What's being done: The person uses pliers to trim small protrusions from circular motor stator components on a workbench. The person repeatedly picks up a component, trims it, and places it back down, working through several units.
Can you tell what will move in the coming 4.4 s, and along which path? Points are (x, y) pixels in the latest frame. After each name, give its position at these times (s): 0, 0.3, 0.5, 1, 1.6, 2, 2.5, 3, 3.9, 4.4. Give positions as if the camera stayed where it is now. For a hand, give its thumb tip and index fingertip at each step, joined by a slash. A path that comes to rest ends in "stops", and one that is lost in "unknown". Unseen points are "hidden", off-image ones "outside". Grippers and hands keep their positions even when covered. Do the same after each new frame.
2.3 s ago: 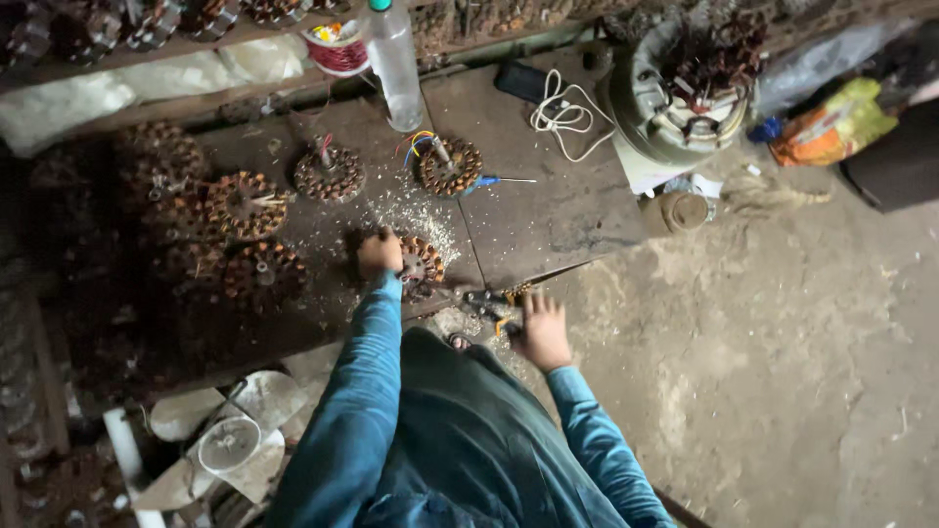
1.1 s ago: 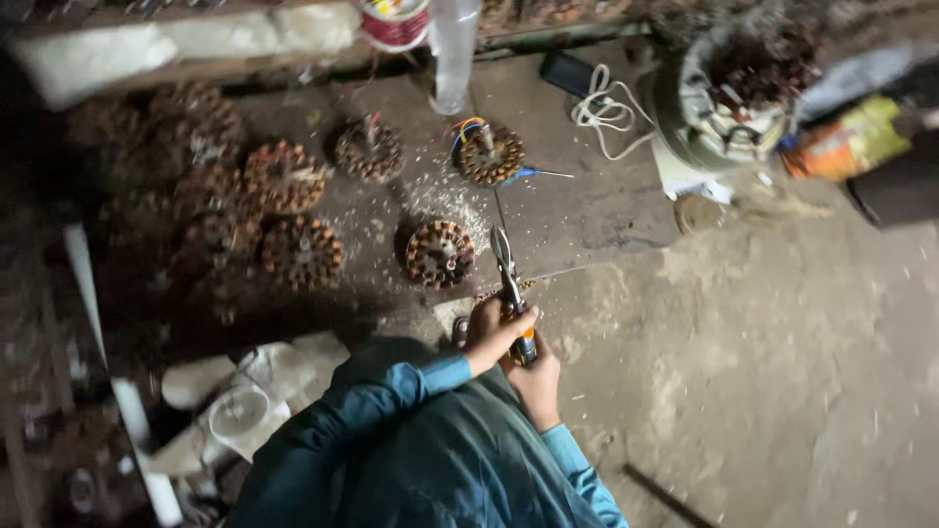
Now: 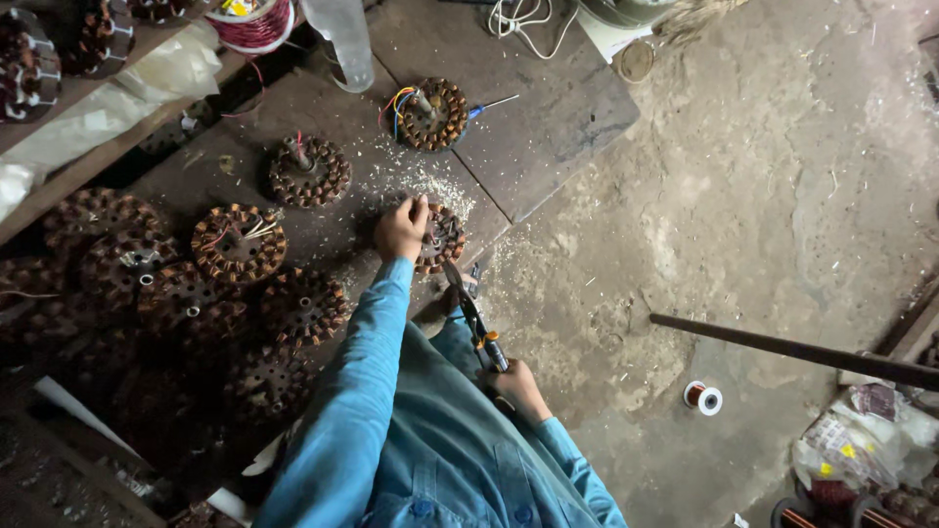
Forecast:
round copper-wound motor stator: (431, 238) (432, 237) (429, 236) (438, 228) (437, 226) (438, 215) (431, 225) (427, 239) (432, 221) (431, 229)
right hand: (480, 375)/(487, 379) (486, 371)/(498, 371) (491, 363)/(499, 368) (486, 370)/(489, 365) (492, 360)/(495, 351) (499, 360)/(504, 353) (498, 361)/(504, 358) (501, 359)/(513, 372) (510, 341)/(513, 334) (510, 336)/(519, 329)

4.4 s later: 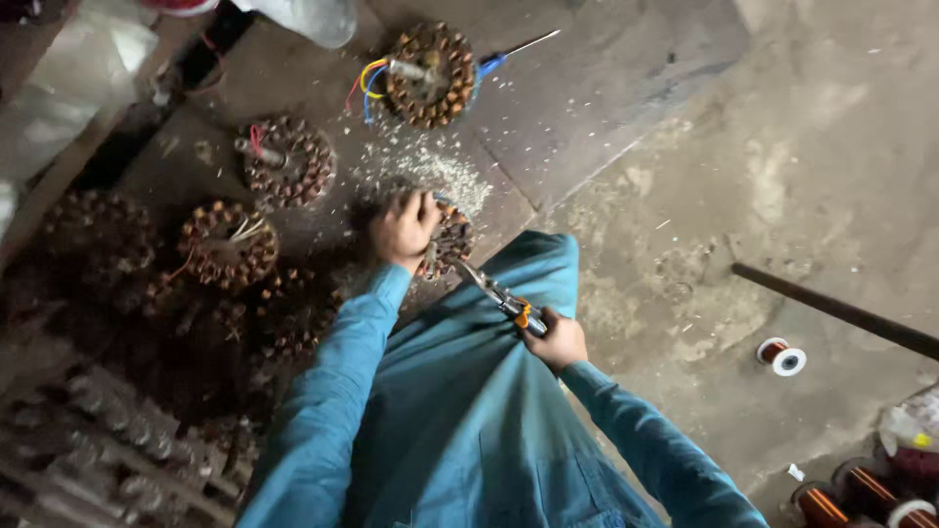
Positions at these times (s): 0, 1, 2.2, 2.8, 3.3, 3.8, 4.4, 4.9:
snips with orange and black handles: (508, 302) (510, 302) (512, 305) (512, 287) (534, 288) (530, 294) (536, 286) (525, 272)
round copper-wound motor stator: (434, 239) (433, 232) stops
left hand: (436, 197)/(428, 199) (434, 190)/(426, 193) (427, 188)/(421, 188) (431, 183)/(424, 185) (413, 184)/(409, 183) (406, 191)/(403, 197) (406, 193)/(404, 194) (398, 191)/(401, 197)
right hand: (527, 331)/(540, 320) (541, 339)/(544, 328) (527, 352)/(536, 342) (523, 337)/(544, 333) (549, 332)/(554, 342) (549, 329)/(546, 350) (552, 318)/(553, 337) (541, 306)/(544, 315)

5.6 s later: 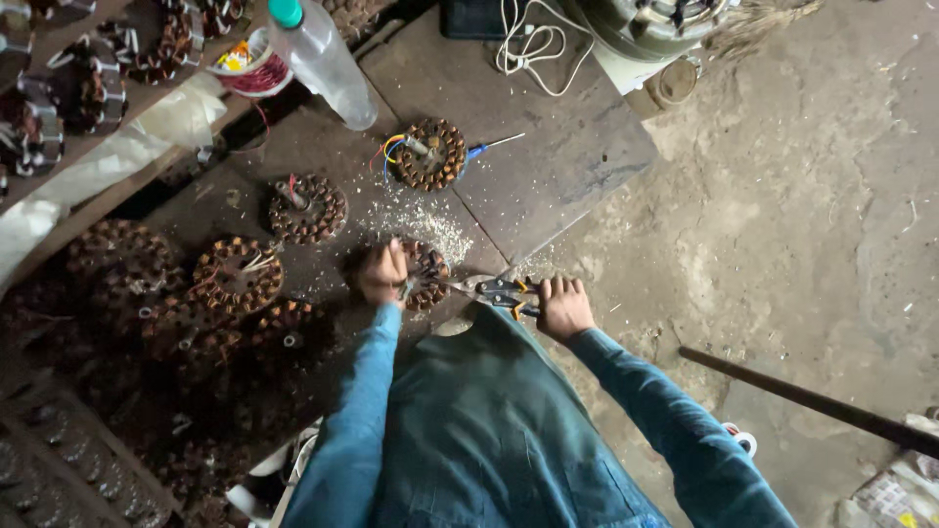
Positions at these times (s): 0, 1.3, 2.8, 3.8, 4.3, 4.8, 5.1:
snips with orange and black handles: (509, 295) (509, 316) (501, 289) (538, 308) (534, 301) (534, 297) (512, 293)
round copper-wound motor stator: (414, 274) (416, 273) (410, 263) (424, 281) (427, 267) (429, 262) (430, 260)
left hand: (397, 241)/(395, 248) (399, 239)/(394, 247) (401, 233)/(399, 237) (454, 277)/(442, 279) (454, 282)/(451, 284) stops
right hand: (541, 306)/(546, 288) (546, 352)/(531, 357) (542, 314)/(547, 275) (575, 337)/(570, 330) (570, 329)/(576, 328) (573, 325)/(577, 329) (544, 316)/(545, 328)

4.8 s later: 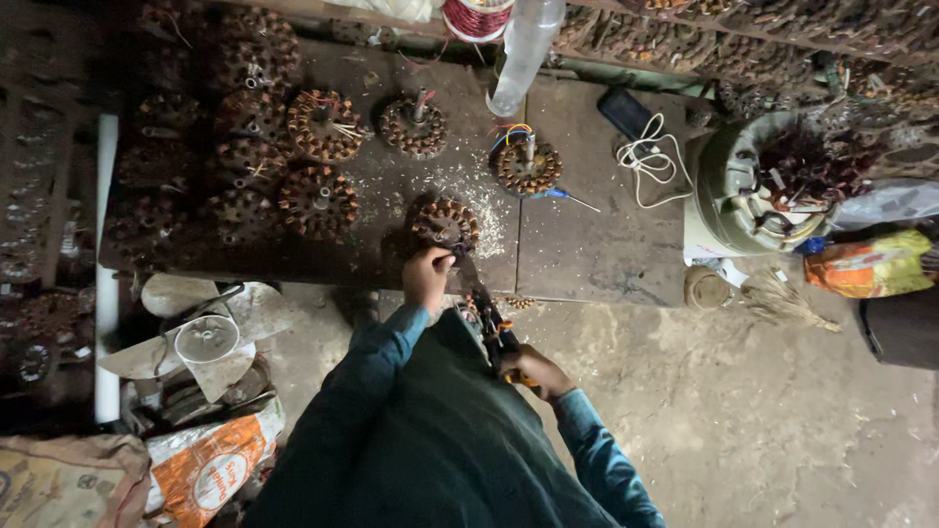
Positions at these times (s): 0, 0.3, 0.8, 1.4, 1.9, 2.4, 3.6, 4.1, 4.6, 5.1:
snips with orange and black handles: (491, 323) (478, 307) (488, 318) (478, 320) (512, 264) (499, 256) (485, 295) (496, 313) (523, 338) (517, 325)
round copper-wound motor stator: (443, 229) (445, 229) (442, 227) (440, 227) (435, 224) (431, 221) (441, 225) (441, 222) (430, 250) (416, 216)
left hand: (453, 258)/(448, 254) (452, 259)/(446, 256) (450, 255)/(446, 251) (420, 257)/(420, 251) (429, 252)/(420, 246) (425, 256)/(416, 250) (437, 257)/(425, 235) (448, 249)/(443, 223) (434, 219)/(439, 217) (346, 128)/(328, 139)
right hand: (503, 367)/(503, 374) (487, 344)/(478, 355) (501, 357)/(498, 365) (492, 354)/(491, 333) (539, 296)/(549, 271) (533, 281)/(531, 255) (493, 321)/(502, 296) (500, 353)/(512, 329) (504, 360)/(511, 356) (503, 356)/(513, 347)

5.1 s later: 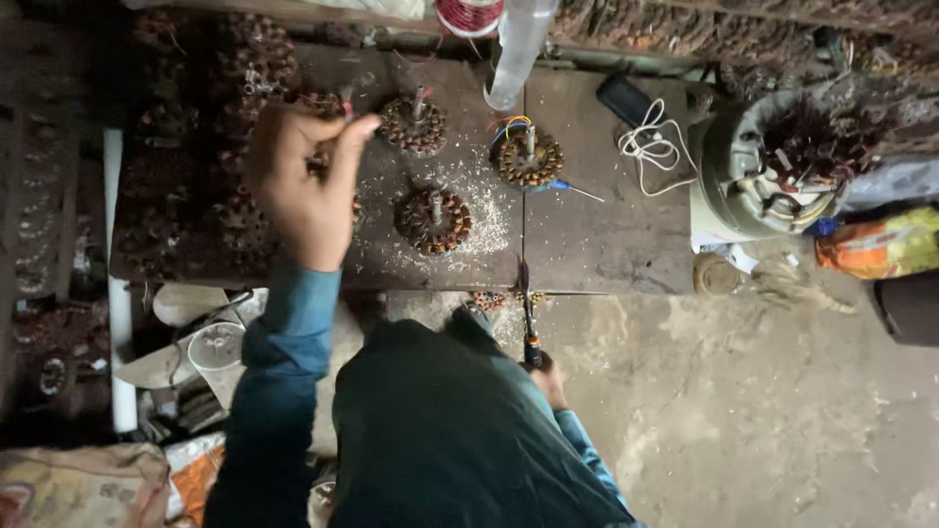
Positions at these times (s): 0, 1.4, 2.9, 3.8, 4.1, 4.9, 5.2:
snips with orange and black handles: (530, 324) (481, 312) (512, 314) (526, 315) (496, 328) (497, 318) (481, 316)
round copper-wound motor stator: (434, 220) (436, 231) (467, 214) (460, 219) stops
left hand: (361, 134)/(344, 145) (436, 271)/(423, 270) (456, 249)/(454, 246) (450, 266)/(453, 245) (453, 264)/(454, 260) stops
right hand: (517, 356)/(526, 347) (496, 351)/(501, 340) (508, 353)/(527, 327) (514, 359)/(515, 347) (504, 371)/(509, 343) (500, 355)/(494, 360) (485, 350)/(497, 339)

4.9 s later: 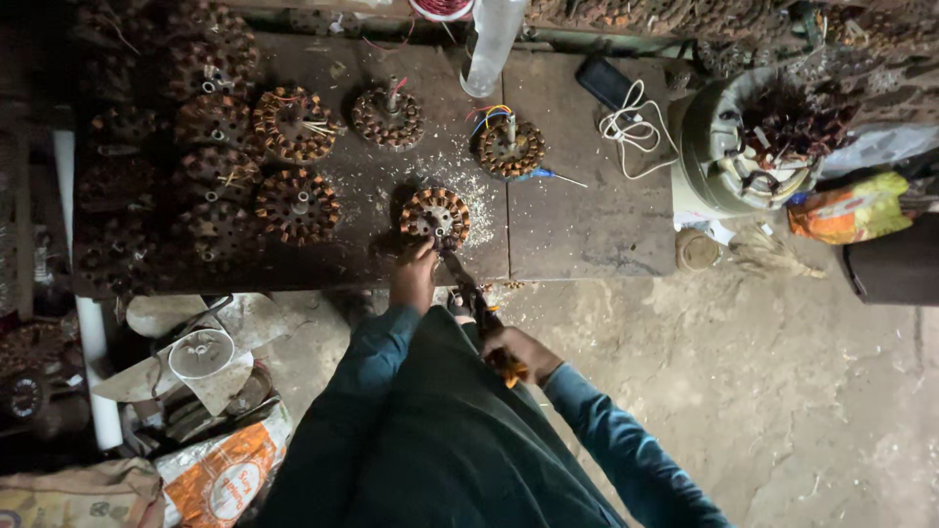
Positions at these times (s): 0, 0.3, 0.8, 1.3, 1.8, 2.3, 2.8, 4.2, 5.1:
snips with orange and black handles: (481, 309) (464, 308) (453, 313) (442, 305) (451, 321) (491, 354) (447, 336) (424, 295) (451, 337)
round copper-wound motor stator: (434, 220) (432, 214) (427, 211) (433, 207) (443, 208) (423, 213) (428, 212) (411, 201) (434, 211)
left hand: (431, 261)/(434, 252) (431, 254)/(429, 253) (425, 255)/(429, 249) (430, 250)/(432, 249) (430, 247)/(433, 248) (442, 249)/(435, 241) (432, 243)/(427, 242) (413, 245)/(407, 239) (403, 266)/(415, 253)
right hand: (486, 348)/(480, 353) (470, 342)/(481, 329) (451, 347)/(454, 336) (432, 346)/(427, 342) (456, 353)/(428, 341) (463, 401)/(451, 368) (446, 375)/(430, 368) (415, 328)/(442, 315) (432, 369)/(457, 347)

